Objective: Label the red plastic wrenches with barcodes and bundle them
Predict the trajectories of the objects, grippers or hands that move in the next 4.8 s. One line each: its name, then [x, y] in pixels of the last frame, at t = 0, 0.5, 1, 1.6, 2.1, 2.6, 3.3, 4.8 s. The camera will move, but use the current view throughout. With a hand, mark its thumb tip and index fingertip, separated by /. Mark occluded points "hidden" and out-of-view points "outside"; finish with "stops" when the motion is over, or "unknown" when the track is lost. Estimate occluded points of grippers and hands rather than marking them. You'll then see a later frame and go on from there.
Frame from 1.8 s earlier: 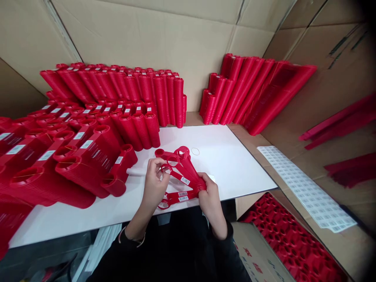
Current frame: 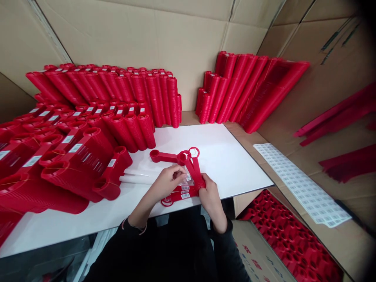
fanned bunch of red plastic wrenches: [192, 183] [187, 184] [186, 184] [183, 183] [182, 186] [191, 183] [192, 184] [183, 189]
curled white barcode label sheet: [155, 178] [150, 172] [150, 172] [150, 172] [150, 172] [152, 173] [157, 177] [148, 172]
small barcode sticker: [187, 175] [186, 175] [185, 175] [181, 176] [178, 181] hidden hidden hidden
left hand: [187, 174]/[186, 178] [186, 172]/[184, 176] [183, 172]/[182, 176] [178, 168]/[171, 160] [162, 168]/[162, 161] [178, 175]/[185, 165] [189, 178]/[192, 181] [181, 173]/[181, 175]
right hand: [202, 189]/[194, 179] [196, 188]/[188, 178] [195, 188]/[186, 179] [189, 192]/[184, 187] [191, 190]/[183, 181] [203, 186]/[194, 176] [203, 189]/[195, 180] [193, 189]/[184, 180]

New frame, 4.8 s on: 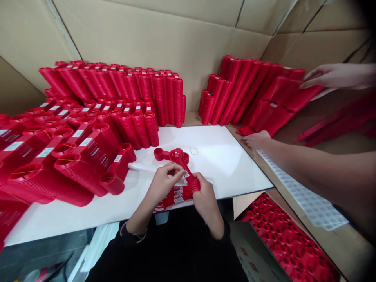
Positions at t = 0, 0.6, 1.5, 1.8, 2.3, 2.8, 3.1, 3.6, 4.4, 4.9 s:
fanned bunch of red plastic wrenches: [186, 186] [185, 185] [183, 180] stops
left hand: [185, 171]/[185, 173] [185, 172]/[181, 169] [181, 160]/[172, 149] [180, 160]/[172, 149] [180, 160]/[172, 149] [174, 158]/[172, 149] stops
right hand: [195, 188]/[187, 179] [194, 189]/[185, 179] [189, 181]/[182, 174] stops

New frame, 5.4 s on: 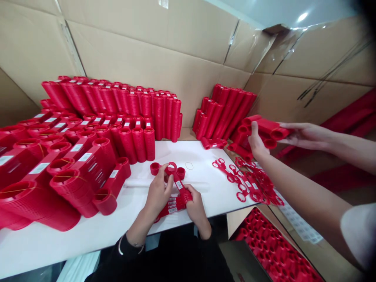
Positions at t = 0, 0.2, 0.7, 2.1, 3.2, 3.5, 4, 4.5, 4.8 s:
fanned bunch of red plastic wrenches: [178, 194] [179, 194] [177, 199] [178, 198] [206, 195] [197, 196] [202, 196] [203, 193] [204, 192]
small barcode sticker: [179, 185] [179, 185] [181, 186] [181, 186] [215, 187] [203, 185] [211, 190] [213, 186] [213, 186]
left hand: [172, 175]/[171, 165] [171, 175]/[170, 165] [209, 148]/[218, 138] [207, 151]/[218, 135] [170, 181]/[174, 182] [172, 184]/[172, 187] [191, 156]/[190, 154] [194, 165]/[193, 162] [198, 158]/[196, 158]
right hand: [185, 198]/[179, 191] [185, 197]/[179, 190] [185, 197]/[180, 190] [183, 193]/[183, 186] [215, 195]/[210, 189] [206, 193]/[201, 186] [210, 197]/[206, 189] [212, 196]/[208, 189] [211, 194]/[207, 189]

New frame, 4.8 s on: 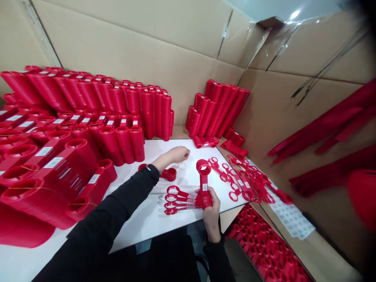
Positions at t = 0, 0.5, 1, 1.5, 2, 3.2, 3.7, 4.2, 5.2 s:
fanned bunch of red plastic wrenches: [195, 194] [189, 195] [182, 203] [180, 211] [176, 224] [183, 206] [184, 204] [185, 205] [184, 198]
thin rubber band: [182, 165] [182, 165] [182, 165] [182, 165] [182, 165] [182, 165] [166, 163] [157, 165] [155, 165]
small barcode sticker: [205, 187] [196, 188] hidden hidden hidden hidden hidden hidden hidden
left hand: [190, 158]/[189, 158] [188, 169]/[189, 167] [156, 196]/[162, 197] [167, 199]/[165, 206] [180, 190]/[179, 169] [179, 165]/[182, 166] [161, 161]/[164, 162] [151, 164]/[156, 164] unknown
right hand: [203, 196]/[199, 190] [197, 196]/[194, 187] [192, 204]/[188, 192] [191, 207]/[186, 198] [186, 216]/[179, 206] [191, 201]/[186, 197] [193, 203]/[189, 195] [193, 203]/[189, 198] [194, 196]/[189, 187]

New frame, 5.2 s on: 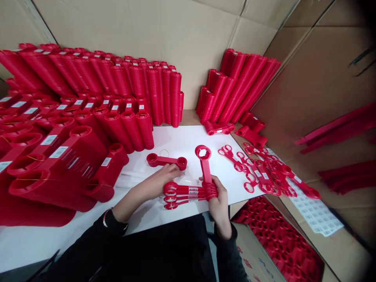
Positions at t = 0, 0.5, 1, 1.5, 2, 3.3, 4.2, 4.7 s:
fanned bunch of red plastic wrenches: [197, 188] [201, 194] [200, 195] [199, 194] [194, 194] [188, 194] [188, 196] [188, 204]
curled white barcode label sheet: [132, 182] [132, 182] [164, 193] [164, 196] [149, 184] stops
right hand: [207, 187]/[202, 178] [213, 196]/[206, 185] [213, 195]/[206, 185] [212, 193]/[206, 183] [210, 197]/[200, 182] [204, 195]/[194, 181] [203, 196]/[193, 179] [202, 200]/[190, 185]

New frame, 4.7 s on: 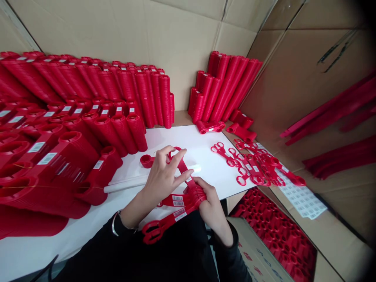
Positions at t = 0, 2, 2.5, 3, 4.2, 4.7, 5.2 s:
fanned bunch of red plastic wrenches: [181, 200] [182, 217] [182, 202] [182, 186] [205, 187] [196, 188] [196, 189]
curled white barcode label sheet: [138, 182] [138, 182] [138, 182] [138, 182] [138, 182] [149, 192] [148, 190]
right hand: [194, 195]/[183, 182] [201, 204]/[194, 192] [200, 197]/[191, 184] [199, 190]/[191, 176] [216, 188]/[209, 175] [209, 186]/[200, 174] [210, 187]/[200, 174]

